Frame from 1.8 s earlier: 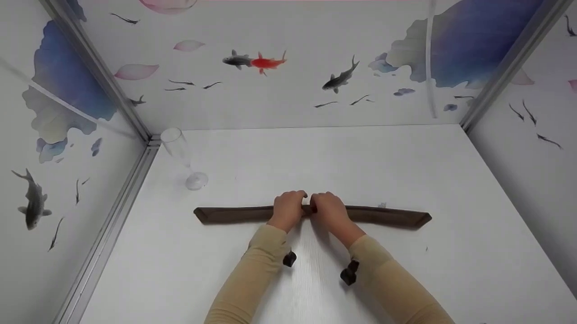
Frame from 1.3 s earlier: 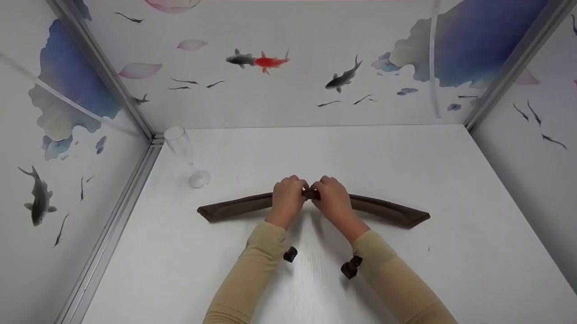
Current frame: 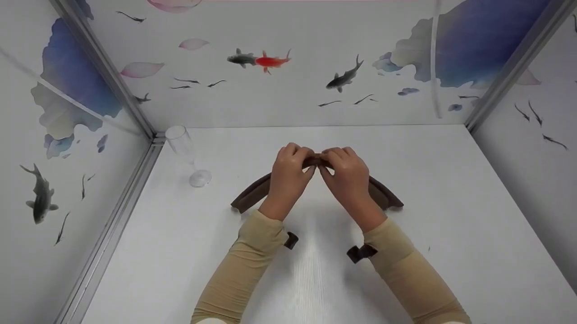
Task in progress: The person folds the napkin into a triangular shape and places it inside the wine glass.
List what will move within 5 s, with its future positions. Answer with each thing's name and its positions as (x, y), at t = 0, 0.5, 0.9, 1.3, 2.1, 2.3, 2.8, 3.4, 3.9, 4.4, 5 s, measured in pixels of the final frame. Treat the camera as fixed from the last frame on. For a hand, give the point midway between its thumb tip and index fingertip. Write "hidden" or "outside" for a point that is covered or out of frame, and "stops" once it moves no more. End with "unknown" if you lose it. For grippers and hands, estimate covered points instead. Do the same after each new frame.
brown cloth napkin: (316, 160) (317, 151) (320, 147) (322, 146) (322, 167) (327, 170) (332, 172) (330, 180) (321, 177) stops
left hand: (318, 161) (315, 152) (316, 150) (319, 150) (326, 148) (329, 148) (333, 148) (333, 151) (326, 149) stops
right hand: (325, 159) (327, 151) (331, 146) (334, 146) (341, 140) (342, 139) (342, 138) (341, 148) (330, 163) (321, 170) (321, 180)

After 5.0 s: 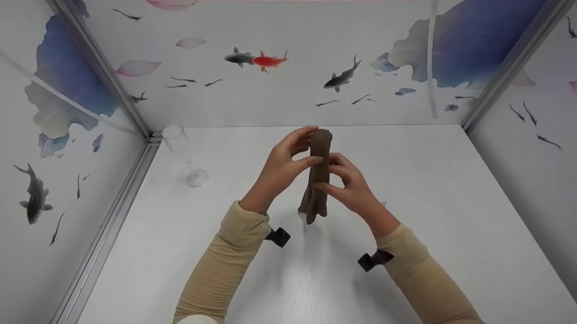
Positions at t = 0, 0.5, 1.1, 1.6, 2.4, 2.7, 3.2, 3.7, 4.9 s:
brown cloth napkin: (319, 175) (325, 175) (339, 173) (346, 171) (352, 171) stops
clear wine glass: (185, 156) (185, 156) (185, 156) (185, 156) (185, 156) (185, 156) (185, 153) (185, 152) (222, 156)
left hand: (324, 145) (315, 146) (281, 158) (238, 164) (188, 163) (186, 155) (183, 146) (182, 144) (221, 140)
right hand: (319, 180) (327, 178) (339, 177) (347, 176) (353, 177) (355, 175) (354, 177) (353, 178) (356, 174)

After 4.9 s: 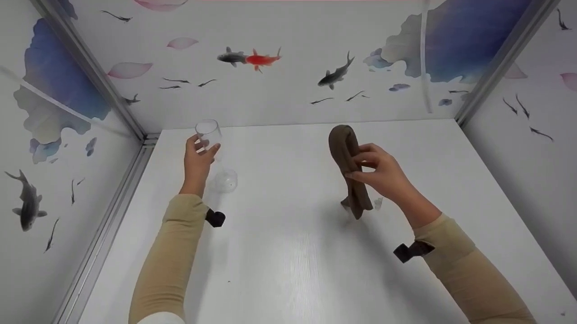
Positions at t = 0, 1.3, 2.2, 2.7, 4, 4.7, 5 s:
brown cloth napkin: (349, 168) (346, 161) (346, 163) (348, 161) (336, 158) (318, 163) (322, 164)
clear wine glass: (216, 157) (276, 174) (297, 186) (304, 190) stops
left hand: (216, 141) (279, 160) (300, 174) (309, 179) (310, 149) (321, 154) (325, 158)
right hand: (351, 171) (348, 163) (349, 165) (350, 164) (341, 162) (333, 163) (334, 161)

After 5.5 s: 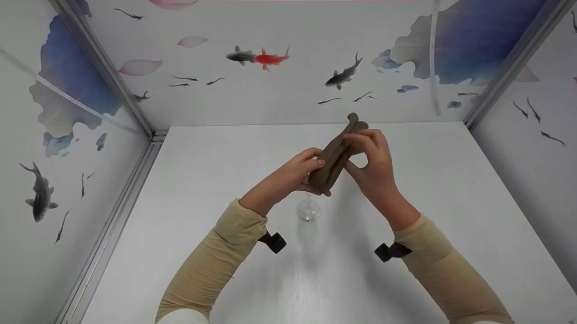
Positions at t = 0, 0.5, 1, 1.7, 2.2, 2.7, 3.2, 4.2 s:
brown cloth napkin: (335, 157) (346, 141) (350, 121) (357, 105) (363, 98) (347, 100) (340, 98) (347, 100)
left hand: (332, 162) (332, 161) (325, 157) (319, 152) (320, 152) (316, 153) (316, 155) (318, 174)
right hand: (347, 149) (356, 142) (348, 143) (328, 147) (323, 145) (317, 149) stops

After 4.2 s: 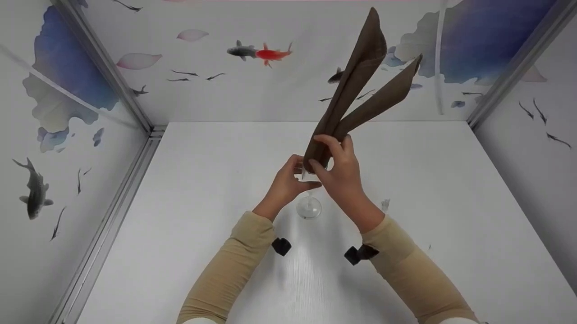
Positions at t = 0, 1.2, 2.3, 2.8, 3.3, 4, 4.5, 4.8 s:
brown cloth napkin: (352, 99) (344, 111) (355, 116) (362, 113) (360, 113) (354, 110) (339, 109) (344, 109)
clear wine glass: (311, 188) (311, 187) (315, 186) (320, 185) stops
right hand: (318, 151) (327, 154) (331, 152) (333, 153) (335, 153) (333, 157) stops

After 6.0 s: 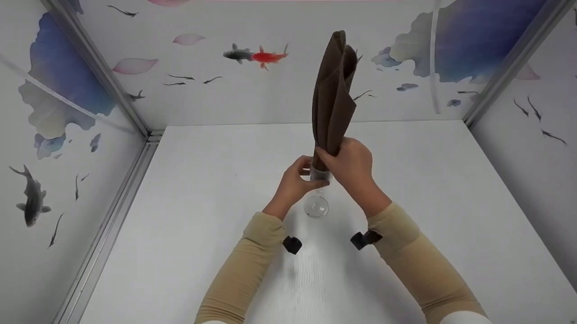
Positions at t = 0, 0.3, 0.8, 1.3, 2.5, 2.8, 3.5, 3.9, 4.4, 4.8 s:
brown cloth napkin: (333, 106) (331, 106) (326, 110) (322, 111) (322, 108) (321, 109) (329, 109) (329, 110) (331, 110) (324, 114)
left hand: (328, 173) (328, 172) (328, 172) (329, 170) (323, 163) (322, 163) (315, 139) (319, 124) (323, 111) (312, 106)
right hand: (328, 152) (328, 154) (328, 157) (326, 160) (321, 149) (321, 150) (322, 148) (326, 147) (337, 137) (346, 128)

